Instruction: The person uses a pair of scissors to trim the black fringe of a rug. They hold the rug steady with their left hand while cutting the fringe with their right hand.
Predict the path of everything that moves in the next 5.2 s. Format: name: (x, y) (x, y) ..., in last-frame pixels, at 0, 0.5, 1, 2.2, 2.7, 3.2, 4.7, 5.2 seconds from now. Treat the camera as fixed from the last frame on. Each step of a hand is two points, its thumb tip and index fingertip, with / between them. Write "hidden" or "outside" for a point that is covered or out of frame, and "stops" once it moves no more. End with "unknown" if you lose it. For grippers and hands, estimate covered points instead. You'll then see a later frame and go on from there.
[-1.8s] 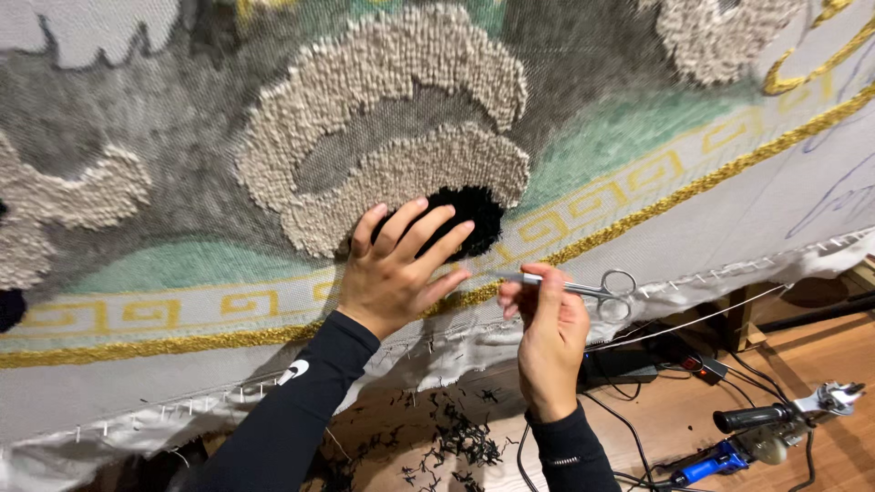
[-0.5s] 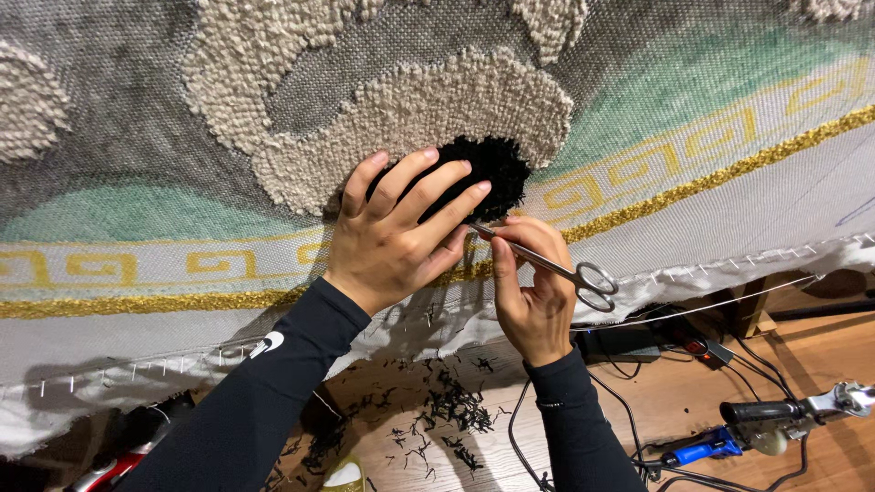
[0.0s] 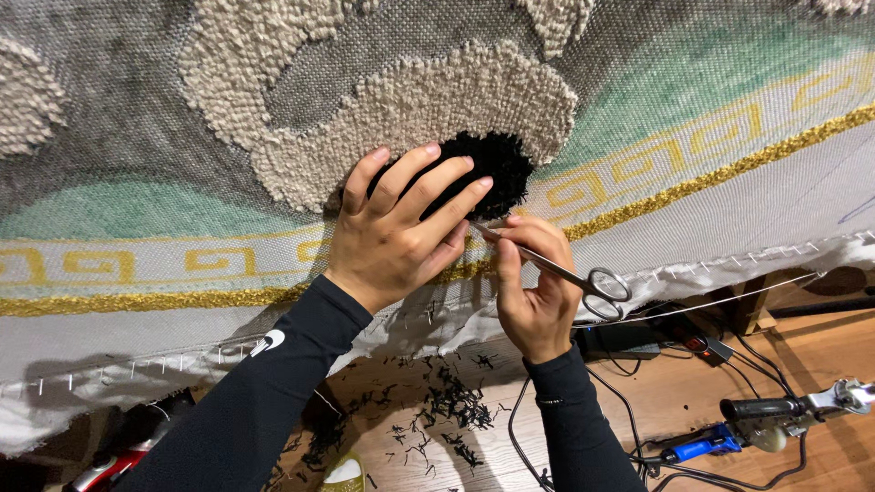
metal scissors: (558, 269) (537, 265) (548, 268) (553, 273) stops

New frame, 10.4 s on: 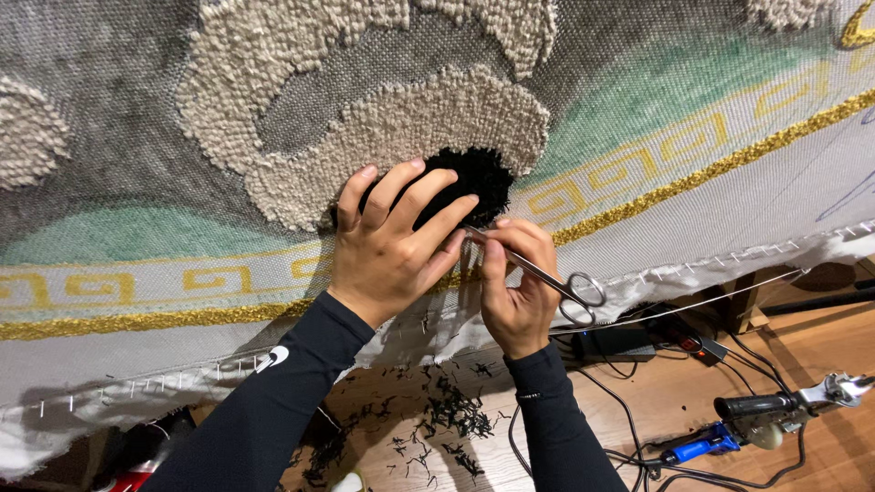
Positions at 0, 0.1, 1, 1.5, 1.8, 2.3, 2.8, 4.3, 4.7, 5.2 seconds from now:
metal scissors: (541, 275) (534, 271) (546, 264) (547, 258) (531, 251) (549, 262) (550, 266) (544, 273) stops

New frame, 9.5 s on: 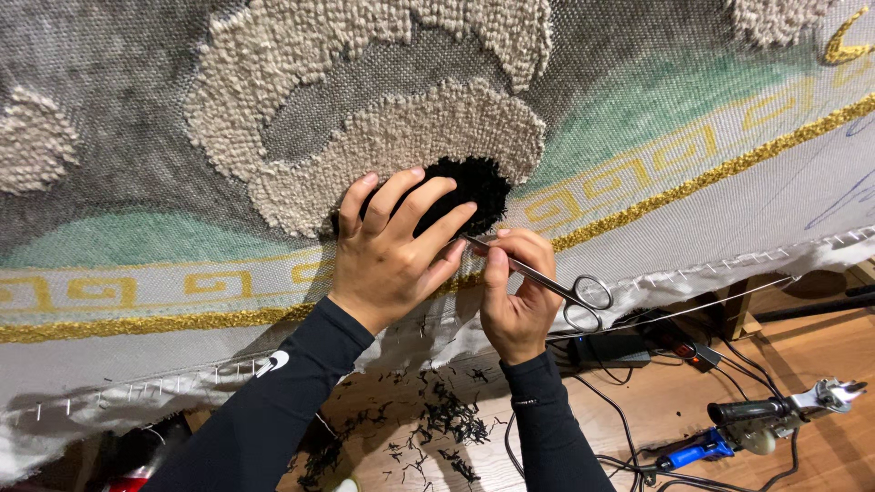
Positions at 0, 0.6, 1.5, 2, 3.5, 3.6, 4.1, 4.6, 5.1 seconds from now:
metal scissors: (544, 280) (545, 276) (579, 261) (602, 256) (570, 266) (565, 265) (557, 264) (561, 264) (552, 267)
left hand: (461, 240)/(466, 206) (461, 243)/(467, 208) (457, 313)/(458, 241) (462, 308)/(463, 236) (481, 293)/(484, 229) (483, 293)/(481, 230) stops
right hand: (494, 251)/(494, 243) (498, 252)/(497, 243) (530, 268)/(527, 256) (551, 266)/(545, 245) (520, 252)/(520, 232) (516, 250)/(515, 230) (513, 251)/(509, 228) (511, 249)/(513, 232) (505, 244)/(505, 229)

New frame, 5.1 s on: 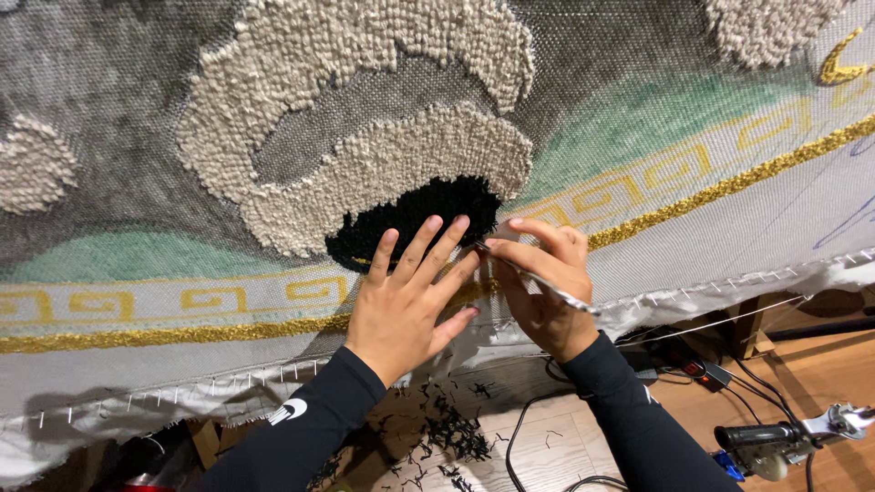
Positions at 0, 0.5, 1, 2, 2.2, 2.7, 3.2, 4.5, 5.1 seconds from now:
metal scissors: (543, 283) (545, 281) (549, 278) (551, 268) (554, 264) (556, 251) (553, 244) (567, 248) (490, 233)
right hand: (496, 259)/(495, 244) (499, 262)/(498, 244) (499, 260)/(500, 243) (502, 254)/(498, 241) (502, 252)/(498, 240) (507, 247)/(506, 239) (505, 246)/(505, 235) (540, 250)/(520, 254) (464, 247)/(474, 240)

